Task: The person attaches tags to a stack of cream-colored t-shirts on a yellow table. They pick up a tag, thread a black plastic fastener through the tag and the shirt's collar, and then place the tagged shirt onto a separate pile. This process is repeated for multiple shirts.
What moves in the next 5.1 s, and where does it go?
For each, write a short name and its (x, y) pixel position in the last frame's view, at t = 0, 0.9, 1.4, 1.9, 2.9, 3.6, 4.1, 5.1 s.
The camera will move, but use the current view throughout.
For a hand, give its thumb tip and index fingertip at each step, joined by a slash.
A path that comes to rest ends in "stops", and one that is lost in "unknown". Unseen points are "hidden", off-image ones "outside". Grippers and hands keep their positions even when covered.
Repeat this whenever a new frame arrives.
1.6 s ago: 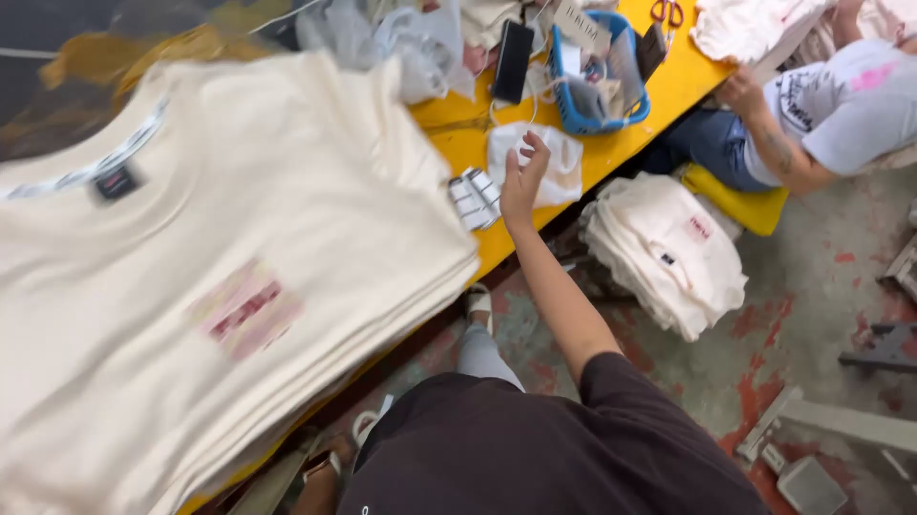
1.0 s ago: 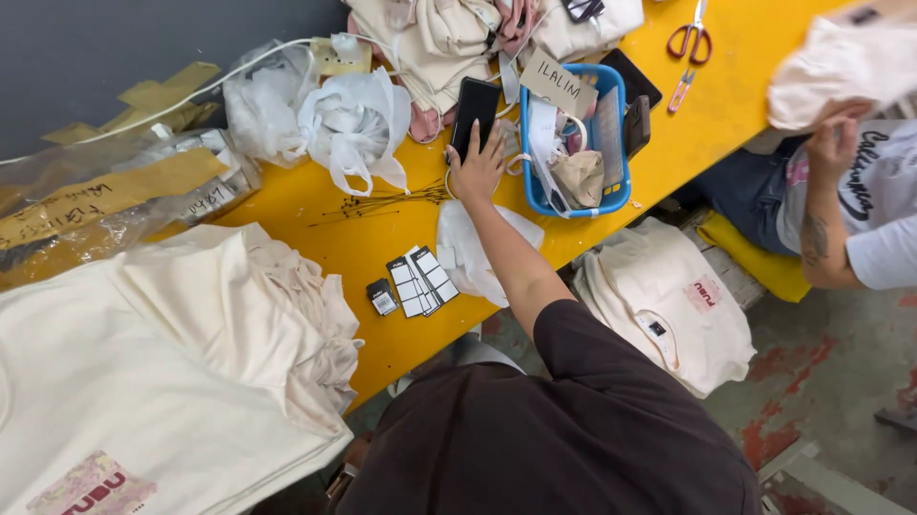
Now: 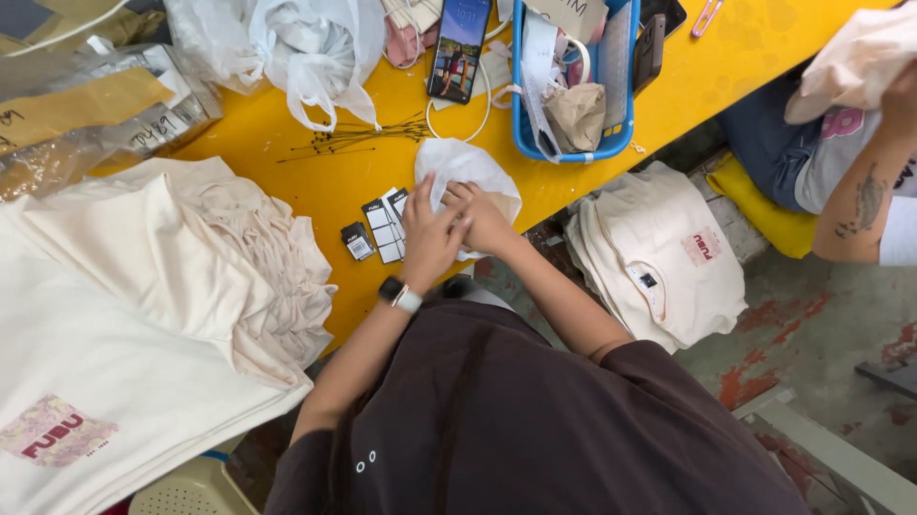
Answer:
small white plastic bag: (466, 179) (454, 191) (453, 183) (445, 187) (439, 178) (477, 172) (490, 164) (490, 164)
stack of small barcode tags: hidden hidden hidden hidden hidden (460, 152) (475, 167) (355, 246)
left hand: (469, 217)/(467, 200) (421, 230)/(418, 195) (446, 231)/(450, 203) (357, 228)/(333, 227) (407, 191)/(393, 175) (436, 182)/(427, 156) (461, 186)/(447, 177) (328, 289)/(336, 305)
right hand: (445, 231)/(440, 214) (457, 221)/(461, 198) (476, 195)/(479, 191) (454, 183)/(440, 178) (426, 183)/(413, 160) (453, 165)/(449, 142) (457, 176)/(458, 163) (351, 261)/(336, 254)

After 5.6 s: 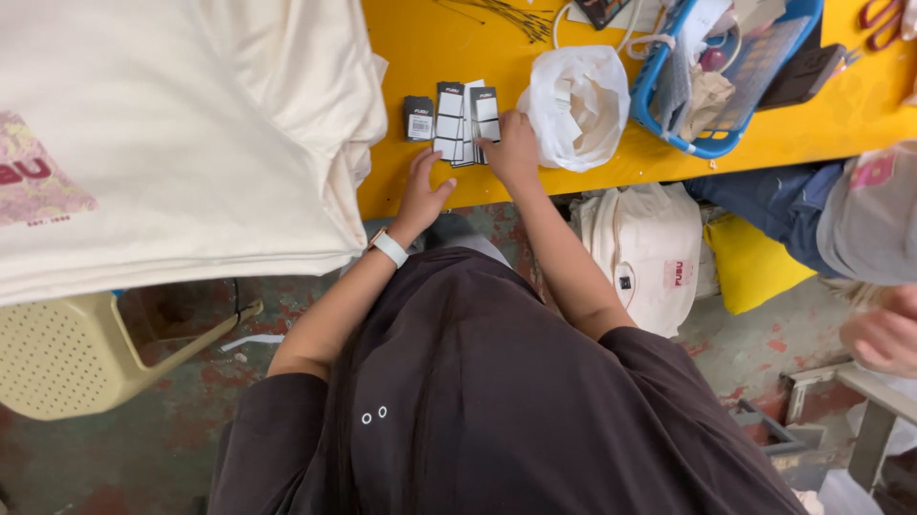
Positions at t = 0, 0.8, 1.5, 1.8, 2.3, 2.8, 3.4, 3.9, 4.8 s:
loose bunch of long black-and-white tags: (467, 122) (519, 134) (471, 170) (533, 162) (453, 181) (474, 174) (512, 166) (516, 161) (505, 188)
left hand: (453, 180)/(440, 150) (474, 182)/(465, 154) (474, 162)/(459, 133) (534, 168)/(522, 137) (461, 170)/(436, 135) (484, 167)/(478, 151) (511, 162)/(501, 147) (510, 153)/(506, 141) (515, 176)/(489, 145)
right hand: (480, 141)/(502, 121) (507, 137)/(536, 120) (506, 115)/(514, 91) (535, 155)/(537, 149) (444, 126)/(455, 83) (534, 151)/(536, 118) (535, 154)/(529, 128) (538, 151)/(541, 112) (501, 239)/(513, 157)

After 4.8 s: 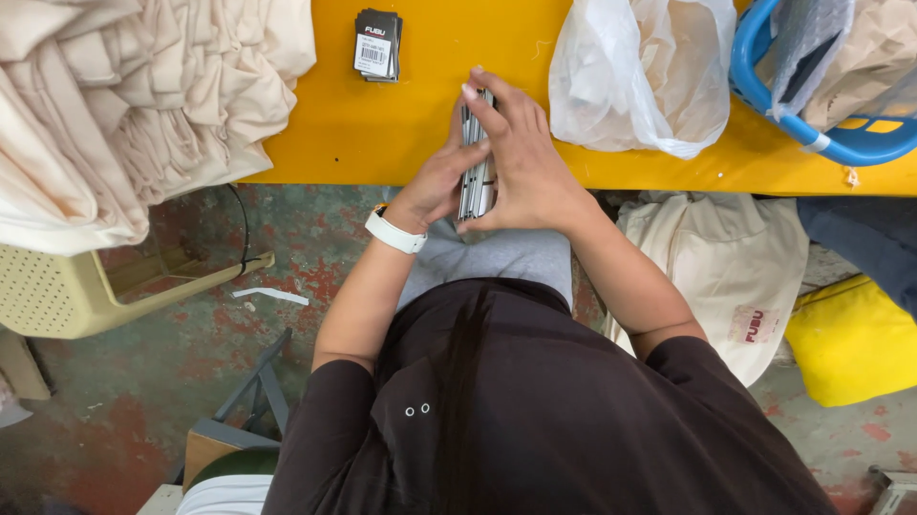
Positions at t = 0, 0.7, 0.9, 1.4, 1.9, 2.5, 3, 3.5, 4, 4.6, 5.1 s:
loose bunch of long black-and-white tags: (477, 154) (461, 123) (469, 129) (463, 53) (444, 56) stops
left hand: (491, 137)/(470, 88) (478, 114)/(446, 68) (468, 111)/(457, 88) (369, 129)/(303, 38) (327, 144)/(325, 77) unknown
right hand: (451, 232)/(464, 94) (475, 184)/(511, 158) (468, 179)/(500, 168) (458, 108)/(487, 95) (452, 24)/(478, 17) outside unknown

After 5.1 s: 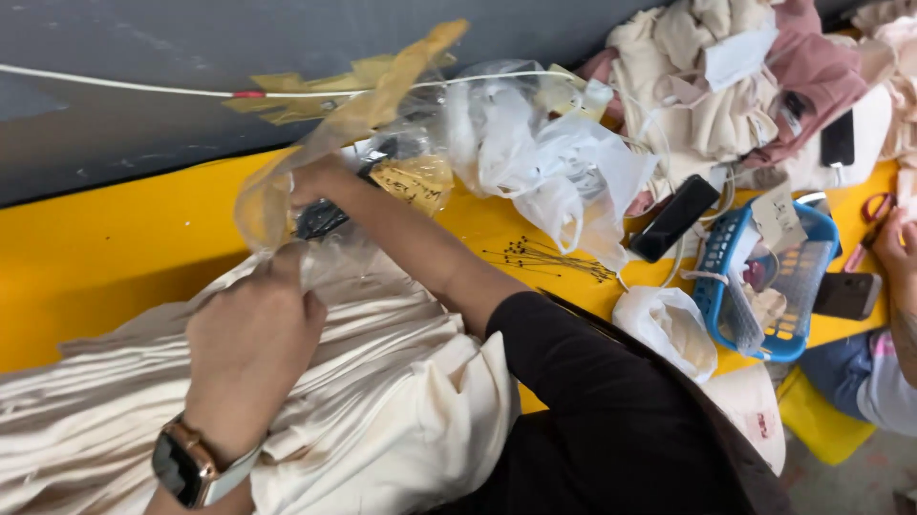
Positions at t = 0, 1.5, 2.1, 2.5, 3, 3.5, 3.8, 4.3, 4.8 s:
thick bundle of long tags: hidden (708, 450) (586, 476) (603, 477) (637, 442) (631, 427) (654, 383) (702, 430) (756, 447)
clear plastic bag with brown tape: (351, 164) (445, 247) stops
white paper band: hidden (699, 463) (588, 470) (606, 475) (640, 445) (634, 430) (658, 390) (707, 444) (762, 468)
left hand: (306, 299)/(293, 260) outside/(505, 486) (612, 484)/(563, 434) (630, 481)/(581, 436) (666, 448)/(614, 404) (659, 434)/(608, 392) (671, 396)/(630, 355) (719, 457)/(664, 390) (766, 472)/(711, 402)
right hand: (290, 208)/(289, 184) (738, 444)/(744, 384) (647, 243)/(704, 223) (646, 231)/(684, 211) (663, 240)/(681, 233) (654, 234)/(672, 223) (733, 323)/(725, 318) (734, 458)/(734, 433) (776, 484)/(774, 460)

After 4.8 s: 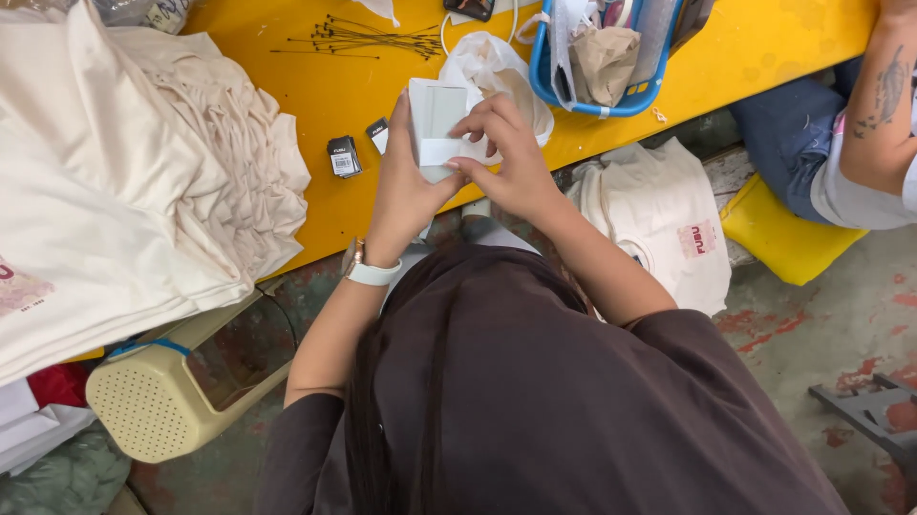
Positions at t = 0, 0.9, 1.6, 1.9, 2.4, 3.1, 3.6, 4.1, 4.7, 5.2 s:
thick bundle of long tags: (441, 129) (391, 192) (361, 341) (361, 374) (278, 365) (288, 350) (319, 421) (388, 343) (439, 143) (397, 195)
white paper band: (447, 150) (436, 169) (336, 298) (333, 305) (358, 337) (362, 349) hidden hidden hidden hidden
left hand: (472, 164)/(406, 92) (387, 215)/(402, 186) (373, 373)/(347, 315) (365, 408)/(349, 352) (288, 379)/(271, 354) (301, 367)/(278, 338) (335, 419)/(321, 383) (402, 366)/(388, 322) (386, 204)/(384, 197) (394, 169)/(376, 145)
right hand: (448, 158)/(451, 135) (474, 141)/(470, 132) (344, 298)/(337, 296) (346, 281)/(350, 282) (358, 334)/(362, 323) (375, 346)/(380, 341) (328, 487)/(277, 418) (417, 349)/(387, 327) (445, 168)/(465, 143) (395, 210)/(390, 199)

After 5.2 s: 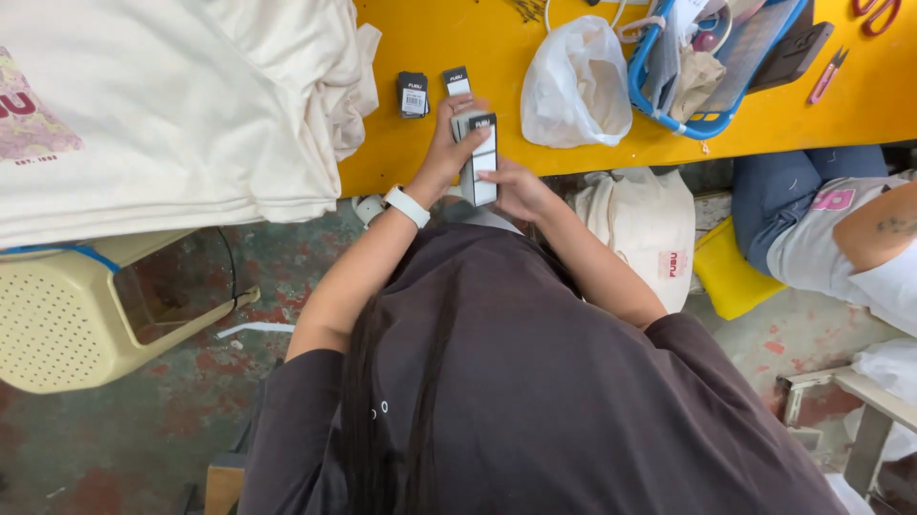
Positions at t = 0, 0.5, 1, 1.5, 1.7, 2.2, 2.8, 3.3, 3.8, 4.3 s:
thick bundle of long tags: (477, 157) (463, 115) (484, 90) (462, 100) stops
single small barcode tag: hidden hidden hidden (413, 98) (406, 105) (419, 107) (369, 117) (433, 69) (408, 139) (307, 277)
single long black-and-white tag: hidden hidden hidden (477, 88) (481, 89) (476, 104) (380, 146) (428, 110) (407, 170) (313, 303)
black plastic fastener: hidden hidden hidden hidden hidden hidden outside (457, 68) (436, 51) (312, 285)
left hand: (486, 131)/(470, 99) (451, 132)/(450, 159) (477, 98)/(471, 91) (419, 98)/(393, 105) (400, 105)/(387, 108) (411, 105)/(407, 106) (358, 118)/(351, 114) (424, 64)/(419, 53) (396, 136)/(390, 132) (300, 279)/(289, 277)
right hand: (476, 173)/(465, 160) (458, 128)/(472, 105) (484, 111)/(484, 85) (476, 88)/(501, 85) (477, 91)/(503, 100) (481, 102)/(487, 107) (435, 5)/(439, 8) (450, 89)/(451, 82) (436, 60)/(425, 43) (316, 285)/(310, 286)

